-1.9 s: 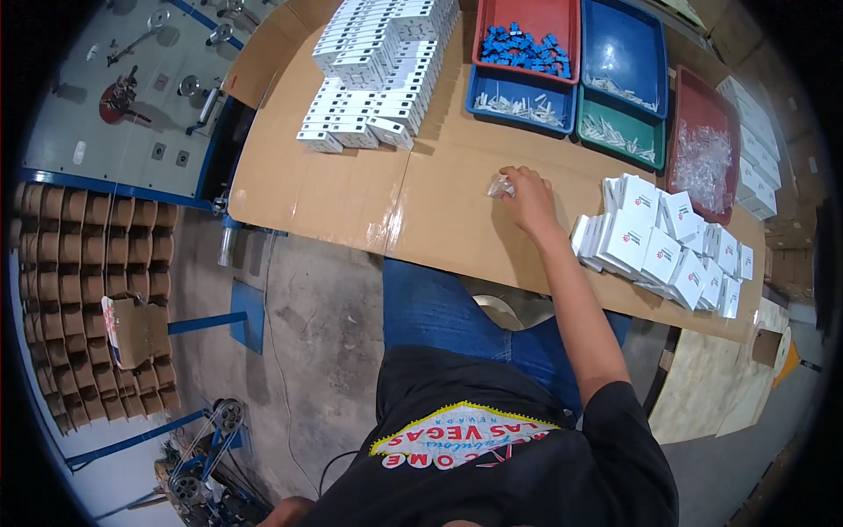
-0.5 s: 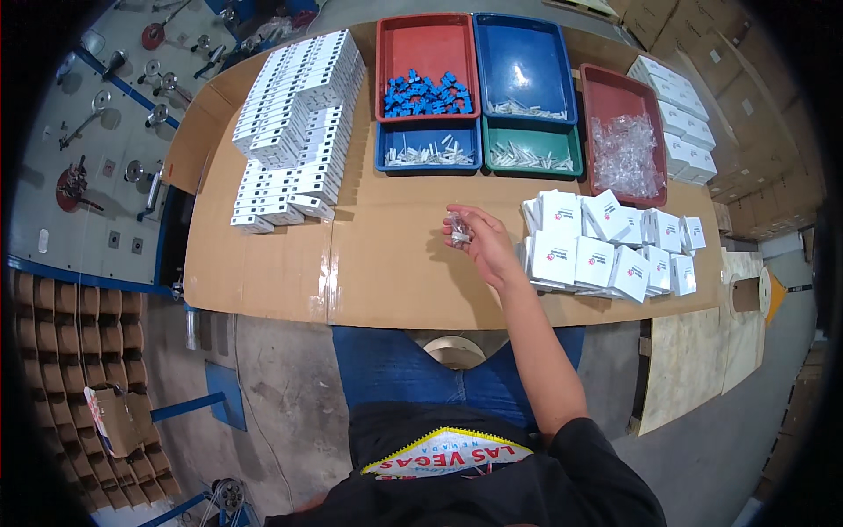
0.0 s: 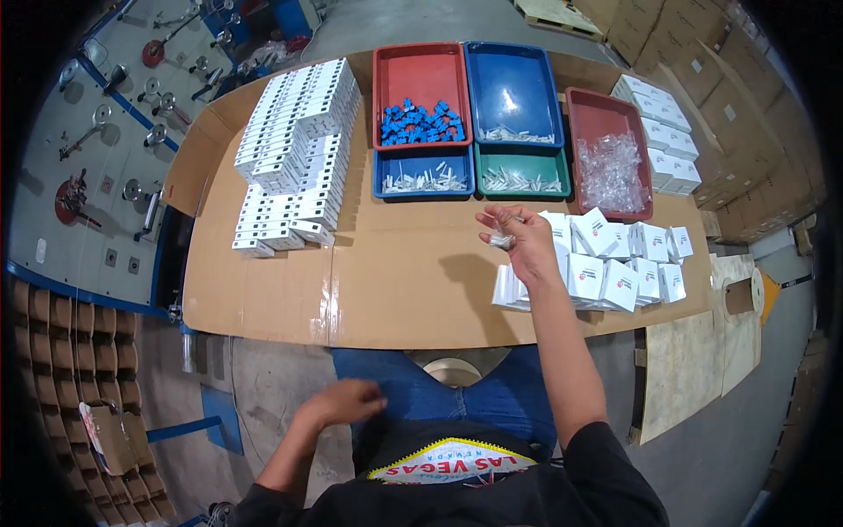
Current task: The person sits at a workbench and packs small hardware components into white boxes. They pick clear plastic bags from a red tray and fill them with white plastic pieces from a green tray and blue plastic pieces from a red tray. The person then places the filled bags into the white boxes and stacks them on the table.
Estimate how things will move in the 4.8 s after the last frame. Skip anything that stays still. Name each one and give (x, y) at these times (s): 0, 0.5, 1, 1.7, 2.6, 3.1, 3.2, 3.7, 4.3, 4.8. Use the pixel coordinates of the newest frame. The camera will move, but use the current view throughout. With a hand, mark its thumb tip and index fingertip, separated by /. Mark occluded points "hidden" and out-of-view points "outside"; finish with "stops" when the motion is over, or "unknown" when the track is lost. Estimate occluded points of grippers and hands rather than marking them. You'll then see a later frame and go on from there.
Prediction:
small clear plastic bag: (502, 233) (530, 193) (534, 150) (527, 122) (619, 169) hidden hidden hidden hidden hidden
white square plastic box base: (499, 286) (499, 286) (499, 286) (499, 286) (499, 286) (499, 286) (499, 286) (499, 286) (519, 269) (520, 270)
left hand: (380, 405)/(375, 401) (409, 368)/(405, 366) (410, 361)/(404, 360) (410, 356)/(406, 361) (406, 354)/(402, 361) (403, 353)/(399, 358) (411, 353)/(406, 355) (492, 273)/(481, 250) (516, 276)/(506, 258) (522, 280)/(507, 257)
right hand: (503, 205)/(493, 211) (542, 181)/(526, 178) (520, 142)/(529, 144) (533, 120)/(527, 115) (618, 160)/(616, 157) (639, 189)/(638, 182) (643, 237)/(641, 229) (587, 355)/(593, 344) (613, 289)/(626, 272) (616, 288)/(627, 269)

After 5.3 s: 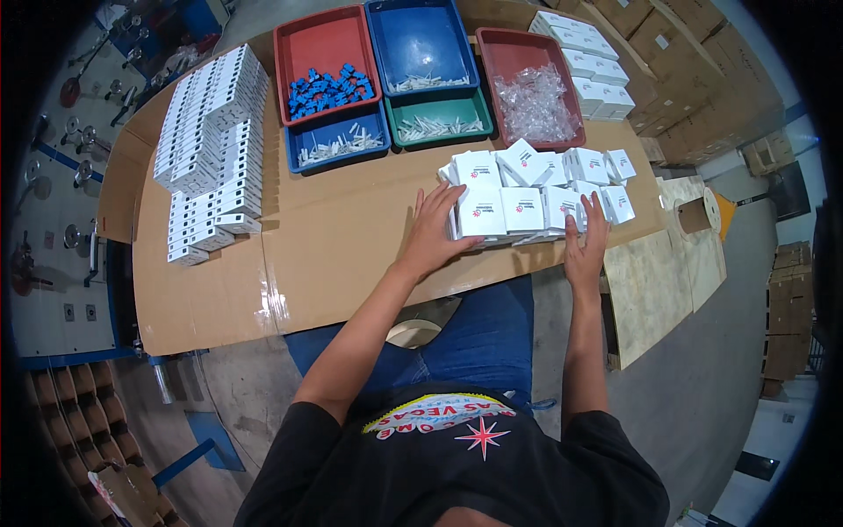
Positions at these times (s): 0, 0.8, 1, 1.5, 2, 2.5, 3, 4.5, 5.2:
white square plastic box base: (453, 221) (367, 254) (354, 262) (328, 293) (329, 290) (340, 271) (335, 270) (360, 287) (363, 292)
white square plastic box cover: hidden (377, 239) (366, 248) (342, 280) (340, 276) (353, 261) (356, 264) (356, 285) (359, 291)
left hand: (478, 240)/(463, 188) (338, 240)/(376, 220) (325, 251)/(359, 227) (266, 263)/(315, 277) (288, 249)/(310, 264) (298, 255)/(343, 232) (295, 259)/(350, 229) (350, 309)/(358, 255) (348, 309)/(359, 263)
right hand: (570, 218)/(583, 199) (407, 268)/(395, 227) (389, 275)/(370, 241) (362, 303)/(346, 275) (342, 312)/(328, 267) (358, 294)/(348, 251) (353, 305)/(349, 247) (372, 320)/(365, 258) (370, 325)/(365, 262)

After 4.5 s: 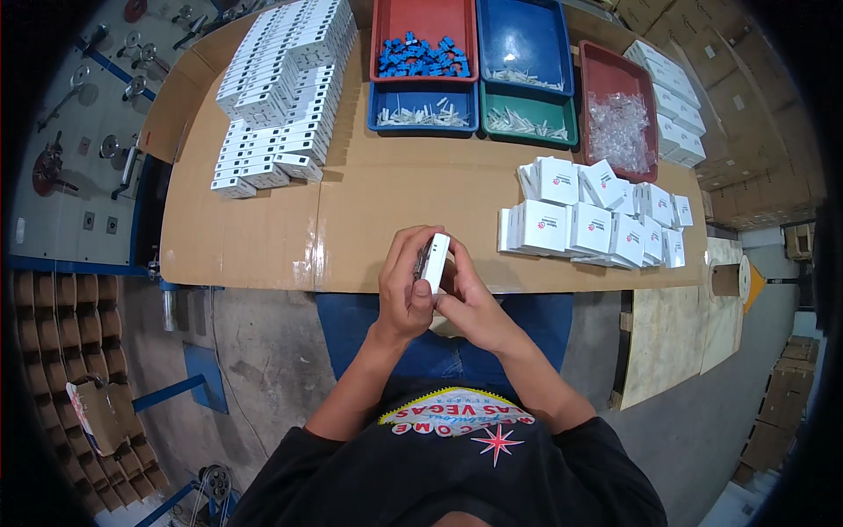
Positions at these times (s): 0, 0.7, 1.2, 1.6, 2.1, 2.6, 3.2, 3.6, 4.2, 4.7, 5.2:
white square plastic box base: (435, 263) (435, 270) (429, 259) (430, 267) (427, 278) (432, 282) (437, 243) (436, 251) (426, 246) (432, 258) (419, 262)
white square plastic box cover: (425, 261) (425, 267) (420, 258) (421, 265) (418, 276) (423, 279) (445, 243) (444, 249) (432, 246) (441, 258) (429, 259)
left hand: (426, 285)/(435, 230) (419, 284)/(433, 239) (403, 286)/(429, 226) (403, 295)/(431, 234) (405, 303)/(428, 244) (411, 311)/(431, 249) (438, 292)/(419, 223) (446, 285)/(424, 224) (434, 272)/(418, 225) (438, 288)/(426, 233) (407, 250)/(422, 226)
right hand: (431, 300)/(437, 234) (427, 305)/(435, 239) (428, 299)/(433, 229) (425, 300)/(434, 236) (424, 310)/(430, 242) (427, 309)/(432, 242) (436, 281)/(439, 224) (439, 278)/(437, 229) (430, 268)/(428, 233) (437, 277)/(436, 245) (422, 270)/(427, 223)

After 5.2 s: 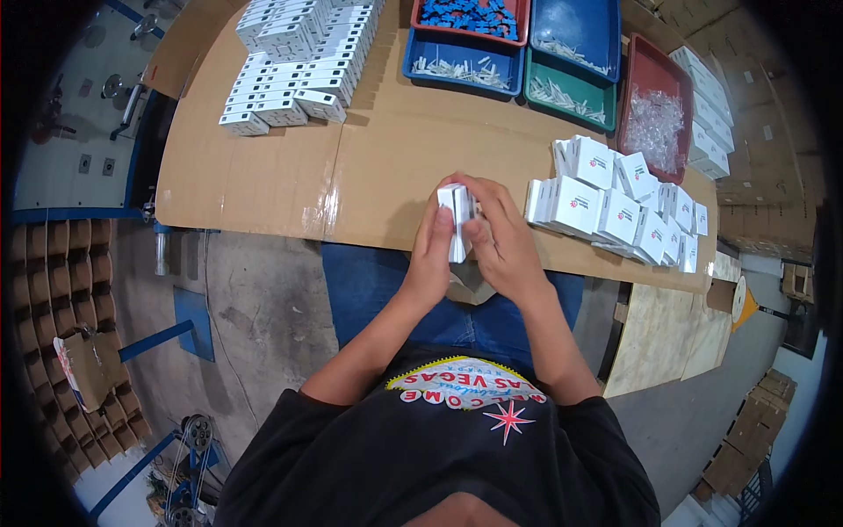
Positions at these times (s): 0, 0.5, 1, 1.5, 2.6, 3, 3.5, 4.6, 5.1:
white square plastic box base: (452, 223) (476, 209) (466, 227) (449, 225) (453, 217) (456, 228) (454, 232) (422, 196) (417, 182)
white square plastic box cover: (464, 220) (484, 206) (473, 224) (458, 224) (458, 205) (465, 221) (465, 225) (493, 195) (478, 185)
left hand: (443, 208)/(456, 183) (483, 253)/(453, 176) (488, 274)/(453, 182) (464, 270)/(440, 198) (403, 185)/(471, 191) (422, 201)/(473, 202) (437, 211)/(477, 205) (409, 195)/(410, 171) (427, 216)/(388, 163)
right hand: (458, 231)/(467, 181) (475, 246)/(479, 181) (468, 249)/(465, 199) (453, 250)/(453, 206) (457, 267)/(461, 199) (451, 263)/(456, 189) (456, 257)/(451, 201) (504, 195)/(510, 170) (484, 182)/(498, 148)

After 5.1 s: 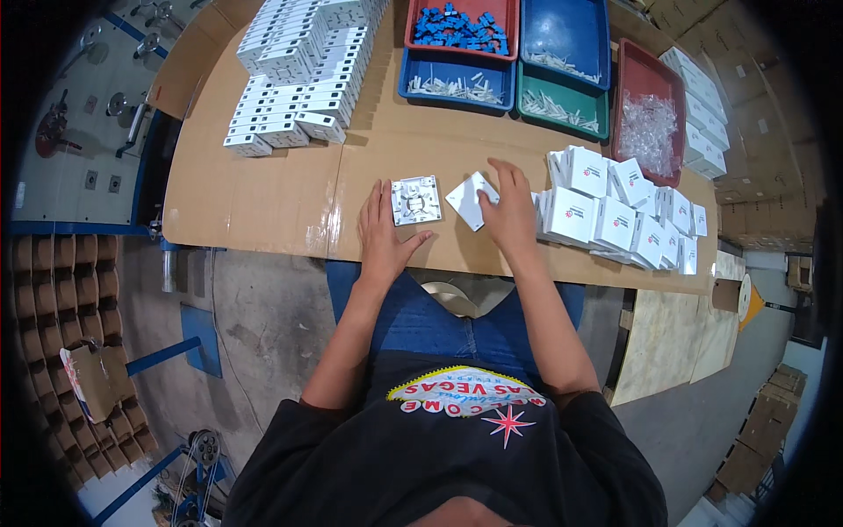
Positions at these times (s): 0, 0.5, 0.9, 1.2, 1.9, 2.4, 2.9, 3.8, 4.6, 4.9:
white square plastic box cover: (474, 200) (478, 189) stops
small clear plastic bag: hidden hidden hidden hidden (648, 129) (648, 118) (530, 203) (448, 230) (460, 208) (462, 212)
small white plastic piece: hidden hidden hidden hidden hidden hidden hidden (559, 110) (484, 203) (474, 209)
left hand: (426, 232)/(387, 182) (421, 211)/(385, 169) (421, 211)/(386, 172) (424, 213)/(387, 172) (418, 214)/(386, 176) (411, 208)/(381, 175) (538, 202)/(530, 191) (444, 215)/(445, 216) (467, 203)/(465, 191) (468, 209)/(466, 197)
right hand: (481, 197)/(492, 163) (488, 214)/(482, 184) (487, 213)/(480, 192) (482, 215)/(482, 199) (646, 127)/(649, 130) (645, 114)/(646, 113) (550, 210)/(549, 204) (561, 110)/(565, 110) (500, 203)/(499, 195) (491, 210)/(492, 200)

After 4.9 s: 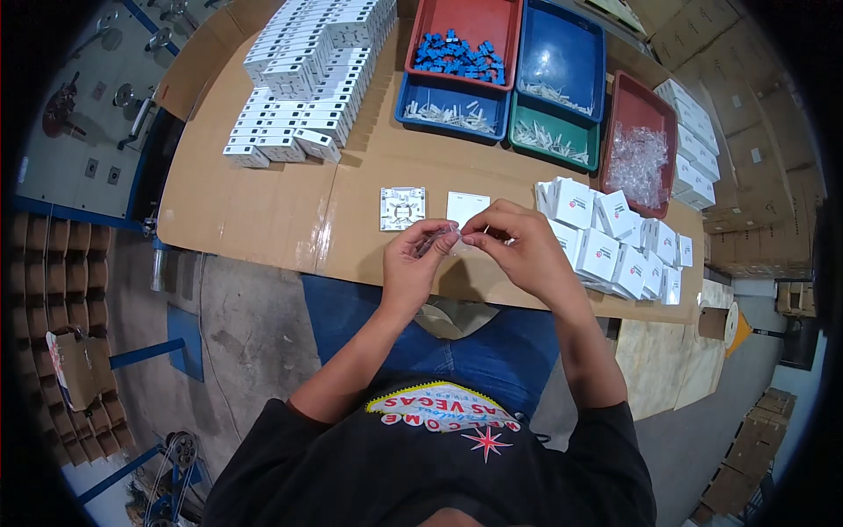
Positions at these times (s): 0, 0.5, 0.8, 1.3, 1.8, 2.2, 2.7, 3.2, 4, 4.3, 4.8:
small clear plastic bag: (447, 238) (451, 244) (466, 235) (462, 226) (448, 232) (437, 242) (429, 222) (441, 233) (441, 247) (440, 246) (437, 259)
small white plastic piece: hidden hidden hidden hidden hidden (551, 136) (556, 130) (453, 225) (452, 245) hidden hidden
left hand: (453, 236)/(451, 224) (448, 229)/(454, 221) (438, 224)/(444, 217) (457, 240)/(454, 214) (461, 246)/(455, 217) (449, 257)/(440, 227) (444, 239)/(428, 209) (457, 247)/(443, 214) (456, 258)/(449, 227) (458, 251)/(448, 224) (452, 266)/(441, 232)
right hand: (474, 238)/(476, 229) (471, 246)/(469, 236) (490, 238)/(492, 232) (486, 240)/(490, 236) (522, 183)/(521, 180) (556, 136)/(559, 136) (557, 130)/(555, 127) (468, 229)/(466, 219) (469, 247)/(470, 241) (523, 170)/(523, 169) (554, 97)/(552, 95)

